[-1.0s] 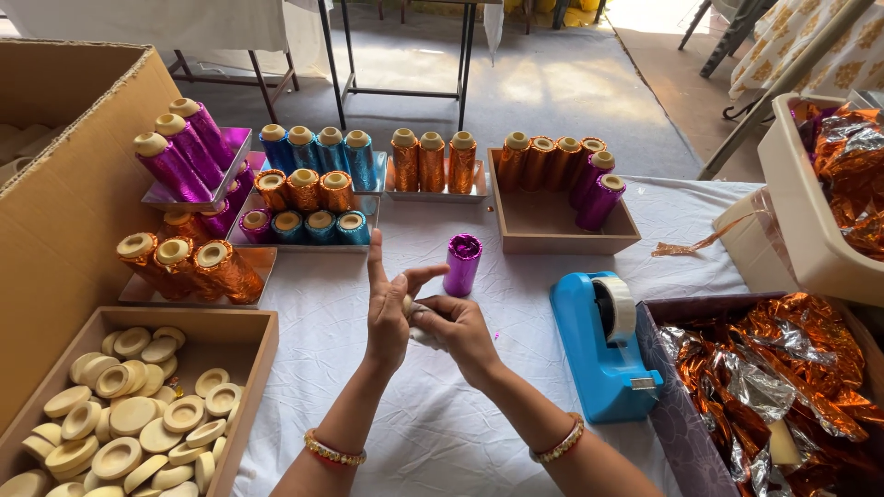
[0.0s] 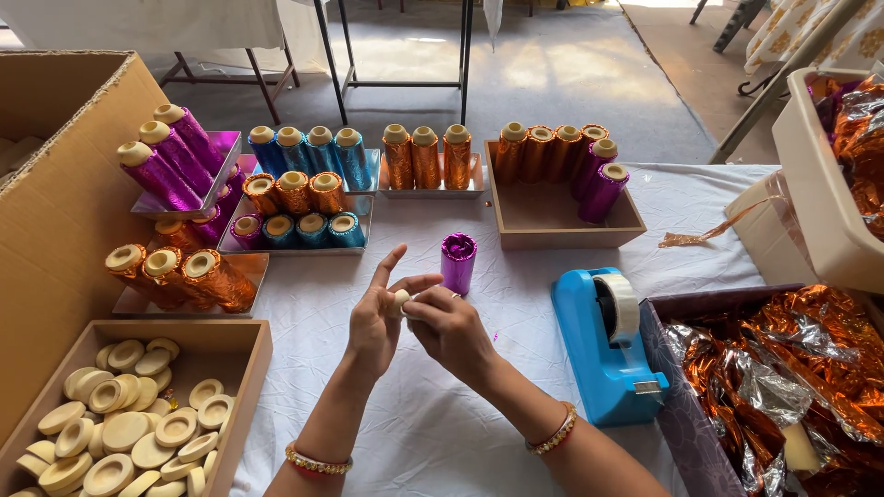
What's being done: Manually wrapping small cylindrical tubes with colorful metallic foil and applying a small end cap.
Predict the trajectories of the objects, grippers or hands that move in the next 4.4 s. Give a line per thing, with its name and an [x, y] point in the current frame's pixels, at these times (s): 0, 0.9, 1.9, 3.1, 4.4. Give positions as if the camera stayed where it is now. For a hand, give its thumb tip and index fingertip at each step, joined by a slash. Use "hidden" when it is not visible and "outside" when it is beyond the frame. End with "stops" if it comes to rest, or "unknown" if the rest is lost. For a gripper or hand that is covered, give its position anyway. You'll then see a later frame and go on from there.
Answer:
small grey cloth scrap: [410, 312] hidden hidden [416, 295] [425, 287]
left hand: [388, 292]/[403, 245] [396, 279]/[409, 281] [381, 283]/[381, 247] [376, 294]/[384, 240] [419, 290]/[411, 281]
right hand: [409, 316]/[405, 305] [415, 308]/[408, 297] [398, 323]/[392, 309] [420, 290]/[409, 272] [422, 291]/[412, 268]

